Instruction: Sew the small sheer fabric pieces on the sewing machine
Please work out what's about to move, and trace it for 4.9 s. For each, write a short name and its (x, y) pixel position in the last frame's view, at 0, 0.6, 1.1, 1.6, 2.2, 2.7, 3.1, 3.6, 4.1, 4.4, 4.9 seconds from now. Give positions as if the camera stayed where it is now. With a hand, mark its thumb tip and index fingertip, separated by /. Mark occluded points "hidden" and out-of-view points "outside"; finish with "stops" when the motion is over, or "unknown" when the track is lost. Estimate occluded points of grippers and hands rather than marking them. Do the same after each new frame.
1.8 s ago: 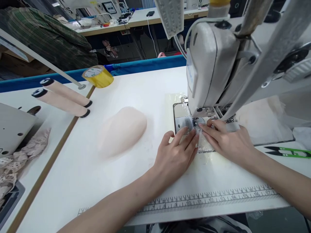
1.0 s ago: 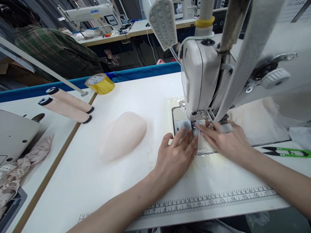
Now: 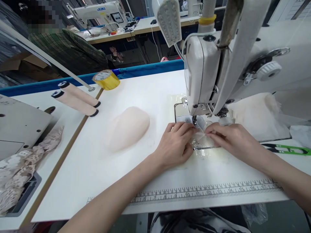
sheer pale pink fabric piece: (200, 134) (197, 132) (197, 130) (196, 127) (196, 126) (195, 126) (195, 125) (196, 124) (196, 126) (195, 125) (195, 124)
left hand: (190, 141)/(199, 132) (194, 142)/(202, 136) (195, 146)/(200, 137) (196, 142)/(198, 130) (196, 141)/(197, 130) (197, 140)/(196, 129) (196, 140)/(196, 129) (198, 147)/(198, 131) (196, 140)/(195, 129) (192, 135)/(195, 129) (201, 146)/(199, 130)
right hand: (209, 133)/(205, 136) (207, 136)/(204, 138) (207, 135)/(201, 139) (207, 130)/(200, 133) (208, 130)/(199, 130) unknown

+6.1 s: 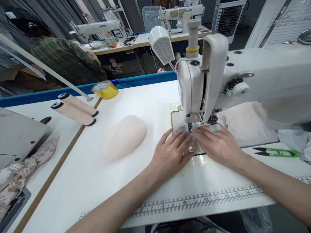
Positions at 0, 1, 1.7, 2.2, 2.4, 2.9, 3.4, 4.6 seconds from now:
sheer pale pink fabric piece: (191, 131) (193, 133) (191, 132) (188, 131) (188, 131) (188, 128) (187, 131) (163, 186)
left hand: (194, 151)/(193, 138) (190, 134)/(191, 133) (189, 150)/(195, 143) (188, 148)/(194, 141) (189, 147)/(195, 140) (187, 144)/(194, 137) (190, 150)/(193, 142) (156, 174)/(163, 178)
right hand: (204, 137)/(194, 133) (197, 131)/(197, 131) (200, 144)/(196, 144) (200, 144)/(195, 143) (200, 143)/(196, 143) (203, 137)/(194, 134) (208, 137)/(195, 137) (169, 175)/(172, 178)

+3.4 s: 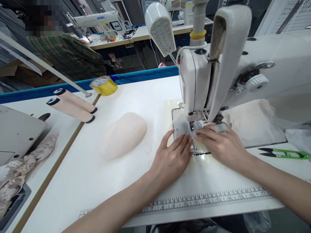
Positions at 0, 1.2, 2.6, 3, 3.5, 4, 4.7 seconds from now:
sheer pale pink fabric piece: (189, 129) (163, 191) (119, 138) (120, 139) (108, 144) hidden hidden
left hand: (192, 150)/(195, 141) (156, 177)/(162, 181) (99, 130)/(96, 123) (99, 140)/(105, 132) (79, 152)/(99, 145) (201, 162)/(210, 164) (211, 154)/(223, 153)
right hand: (211, 137)/(197, 136) (170, 178)/(172, 180) (136, 119)/(136, 117) (137, 119)/(136, 118) (152, 139)/(146, 138) (250, 135)/(239, 134) (236, 100)/(230, 102)

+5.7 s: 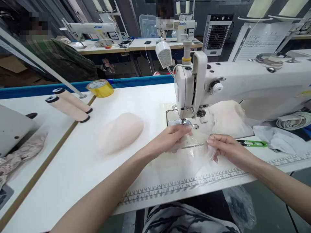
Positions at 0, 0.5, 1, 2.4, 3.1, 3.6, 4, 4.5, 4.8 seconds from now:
sheer pale pink fabric piece: (195, 153) (190, 151) (184, 150) (187, 154) (186, 143) (186, 138) (186, 134) stops
left hand: (193, 128)/(191, 138) (185, 145)/(186, 136) (180, 140)/(177, 141) (183, 147)/(184, 149) (181, 143)/(186, 140) (185, 144)/(187, 137) (186, 142)/(186, 134) stops
right hand: (207, 142)/(210, 151) (188, 145)/(188, 142) (188, 142)/(188, 144) (193, 153)/(190, 160) (186, 134)/(188, 138) (194, 134)/(188, 131) (194, 132)/(188, 128) (195, 132)/(188, 128) (196, 131)/(188, 126)

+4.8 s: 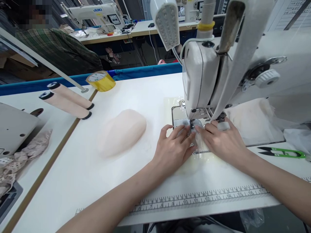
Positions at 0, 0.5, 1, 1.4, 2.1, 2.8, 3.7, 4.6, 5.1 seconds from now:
sheer pale pink fabric piece: (196, 133) (198, 142) (196, 141) (197, 135) (196, 140) (195, 135) (194, 133) (193, 130) (192, 129)
left hand: (196, 144)/(196, 134) (197, 169)/(194, 155) (182, 140)/(191, 139) (196, 134)/(192, 145) (192, 159)/(199, 149) (188, 142)/(196, 132) (189, 146)/(195, 138) (189, 140)/(194, 132) (188, 137)/(194, 130)
right hand: (208, 133)/(198, 126) (209, 152)/(206, 152) (206, 143)/(201, 144) (207, 132)/(200, 132) (207, 146)/(203, 153) (203, 133)/(199, 136) (205, 135)/(199, 139) (206, 131)/(197, 132) (204, 129)/(196, 129)

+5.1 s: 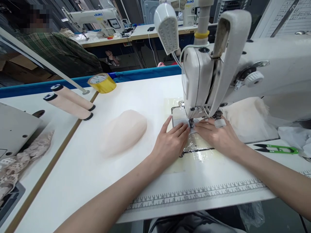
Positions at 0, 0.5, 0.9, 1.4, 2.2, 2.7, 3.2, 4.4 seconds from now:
sheer pale pink fabric piece: (191, 127) (191, 125) (191, 128) (192, 128) (193, 130) (192, 129) (192, 134) (194, 136)
left hand: (187, 136)/(193, 129) (187, 135)/(193, 128) (194, 144)/(188, 125) (185, 136)/(192, 130) (198, 149)/(194, 132) (197, 148)/(195, 131) (191, 154)/(191, 154) (188, 139)/(193, 138)
right hand: (203, 128)/(195, 128) (204, 127)/(195, 127) (205, 129)/(196, 125) (205, 135)/(197, 134) (204, 132)/(196, 124) (203, 133)/(195, 125) (206, 144)/(198, 144) (205, 142)/(200, 146)

